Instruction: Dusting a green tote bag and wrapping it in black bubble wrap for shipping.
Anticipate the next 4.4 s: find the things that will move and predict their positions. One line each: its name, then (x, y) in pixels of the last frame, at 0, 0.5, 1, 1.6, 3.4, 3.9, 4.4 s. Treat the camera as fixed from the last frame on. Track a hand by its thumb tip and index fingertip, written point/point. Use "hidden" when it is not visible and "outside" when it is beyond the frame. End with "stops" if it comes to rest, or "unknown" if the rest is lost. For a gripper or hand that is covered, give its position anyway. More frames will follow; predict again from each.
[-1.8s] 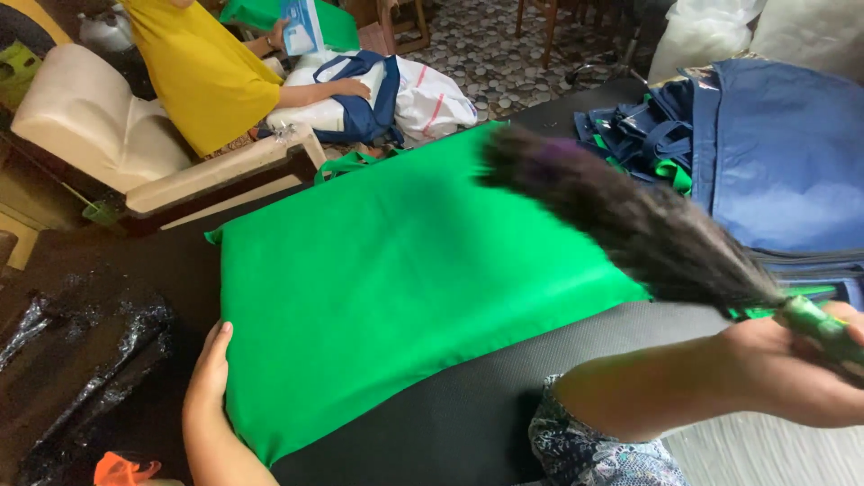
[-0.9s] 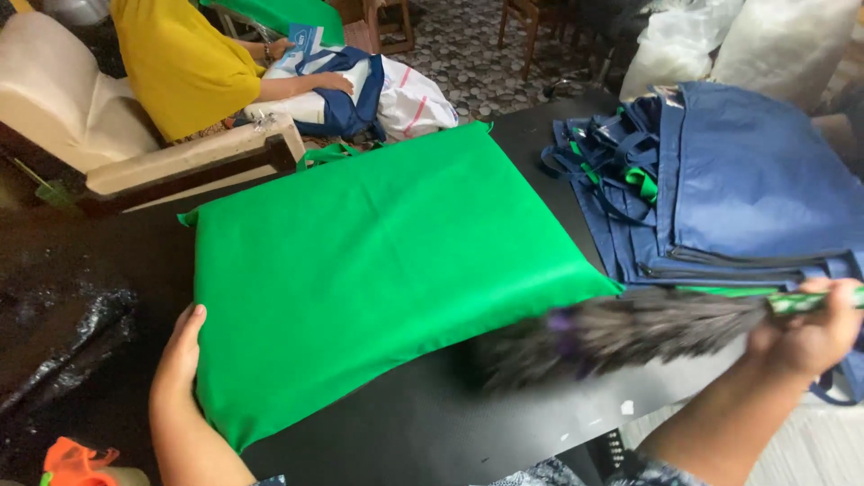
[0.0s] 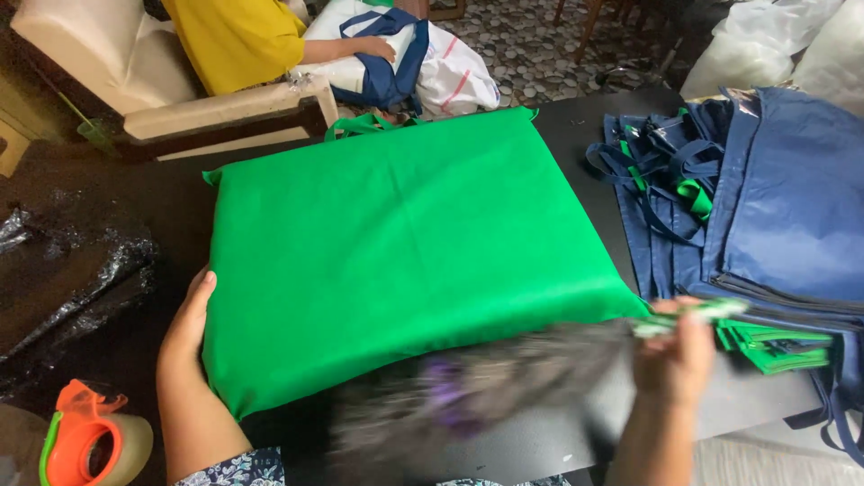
filled green tote bag: (405, 250) (405, 246) (379, 242) (402, 242) hidden (701, 216) (701, 216)
feather duster with green handle: (520, 371) (688, 360) (694, 374) (702, 399) stops
black bubble wrap sheet: (70, 283) (70, 283) (70, 283) (70, 283) (70, 283) (70, 283) (114, 252)
left hand: (209, 276)/(220, 261) (209, 274)/(221, 261) (210, 269)/(232, 270) (206, 258)/(219, 264) (524, 306)/(513, 268) unknown
right hand: (696, 317)/(689, 305) (809, 373)/(846, 352) unknown

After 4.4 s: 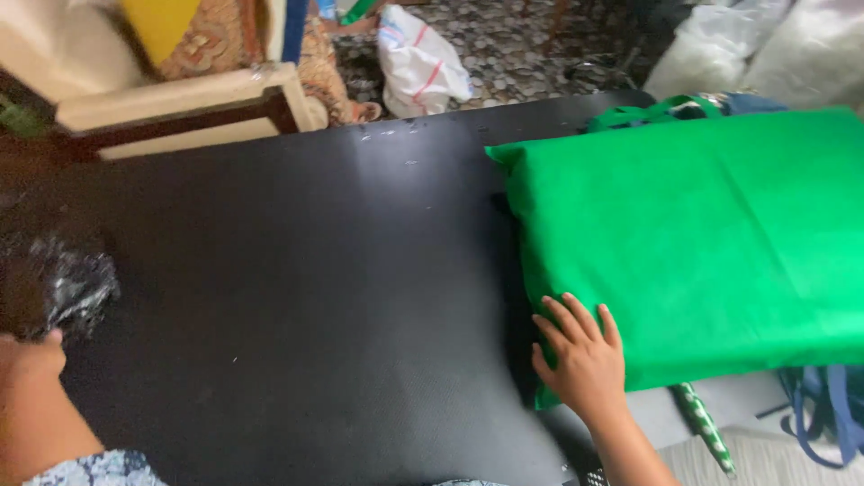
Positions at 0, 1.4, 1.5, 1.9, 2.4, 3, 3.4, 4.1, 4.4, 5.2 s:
black bubble wrap sheet: (57, 286) (334, 254) (360, 269) (382, 283) (323, 249) (304, 214) (296, 223) (329, 235) (288, 232) (251, 244)
left hand: (48, 331)/(8, 343) (261, 315)/(269, 284) (283, 326)/(289, 308) (284, 329)/(297, 287) (207, 239)/(217, 240) (179, 244)/(174, 250) (389, 306)/(339, 258) (236, 283)/(249, 287) (118, 311)/(148, 306) (77, 340)/(58, 361)
right hand: (535, 344)/(535, 317) (534, 332)/(534, 324) (533, 332)/(533, 325) (532, 334)/(532, 325) (532, 333)/(532, 327) (529, 331)/(531, 324) (443, 309)/(443, 263) (398, 319)/(405, 293) (402, 307)/(393, 292) (406, 286)/(400, 271)

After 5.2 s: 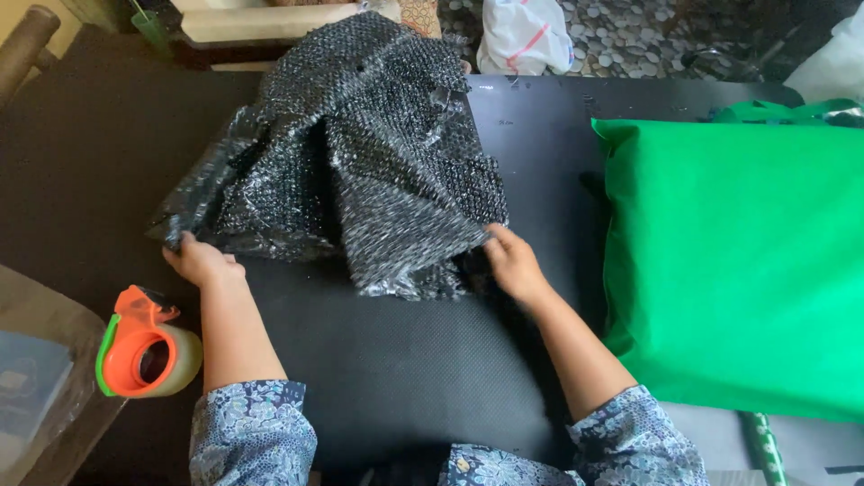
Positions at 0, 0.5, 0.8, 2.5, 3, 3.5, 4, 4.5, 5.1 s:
black bubble wrap sheet: (351, 169) (387, 194) (384, 207) (427, 201) (413, 211) (338, 251) (329, 249) (372, 244) (381, 250)
left hand: (188, 226)/(171, 241) (153, 237)/(168, 242) (208, 218)/(124, 212) unknown
right hand: (487, 242)/(482, 227) (581, 284)/(571, 269) (552, 296)/(554, 283) (548, 310)/(584, 284) (533, 304)/(553, 311) (568, 306)/(570, 287) (537, 315)/(546, 311) (560, 327)/(621, 292) (546, 308)/(531, 288)

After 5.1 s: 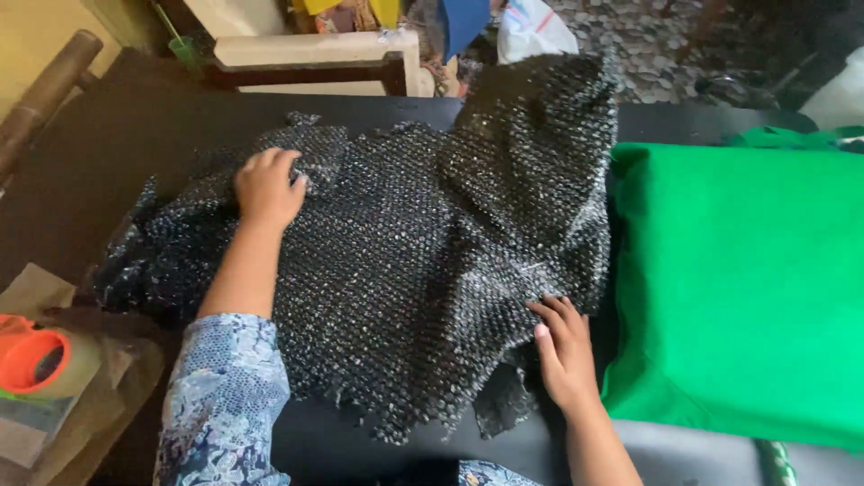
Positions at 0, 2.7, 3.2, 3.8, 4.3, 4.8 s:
filled green tote bag: (783, 290) (783, 290) (783, 290) (783, 290) (783, 290) outside
black bubble wrap sheet: (378, 263) (282, 266) (303, 263) (329, 277) (343, 270) (370, 284)
right hand: (540, 326)/(527, 306) (521, 320)/(566, 283) (529, 323)/(581, 297) (568, 350)/(554, 312) (645, 427)/(656, 373) (710, 358)/(693, 343)

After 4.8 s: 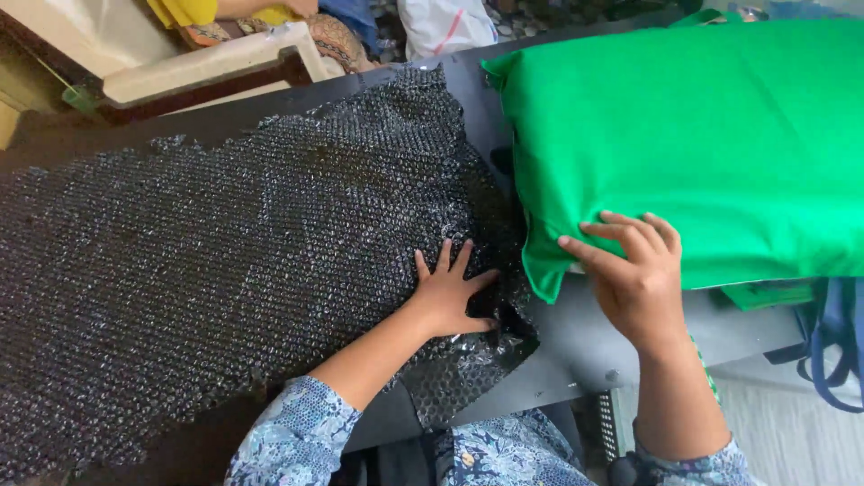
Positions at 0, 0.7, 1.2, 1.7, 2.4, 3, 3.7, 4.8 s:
filled green tote bag: (715, 155) (663, 198) (670, 200) (300, 206) (221, 248) (200, 253) (198, 244) (273, 254)
black bubble wrap sheet: (257, 270) (241, 257) (241, 257) (241, 257) (241, 257) (384, 224) (462, 222) (520, 250)
left hand: (493, 327)/(494, 274) (451, 239)/(452, 231) (481, 267)/(466, 220) (5, 318)/(8, 267) (8, 351)/outside outside outside (79, 333)/(55, 331)
right hand: (582, 254)/(563, 244) (760, 259)/(800, 231) unknown

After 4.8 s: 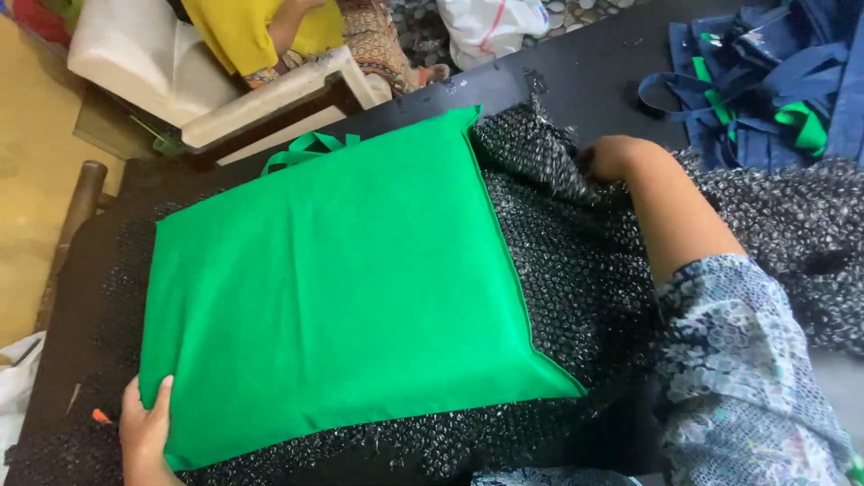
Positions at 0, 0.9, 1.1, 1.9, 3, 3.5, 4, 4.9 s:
filled green tote bag: (324, 290) (327, 282) (318, 277) (444, 219) hidden hidden (439, 216) (431, 241)
black bubble wrap sheet: (581, 277) (625, 250) (630, 258) (597, 329) (597, 329) (250, 418) (238, 417) (374, 308)
left hand: (165, 378)/(149, 374) (166, 368)/(150, 367) (171, 358)/(149, 362) (280, 345)/(261, 308) (256, 392)/(232, 381) (191, 485)/outside outside (398, 407)/(407, 413)
right hand: (597, 172)/(585, 159) (811, 232)/outside (850, 214)/(858, 194) (710, 212)/(717, 186) unknown

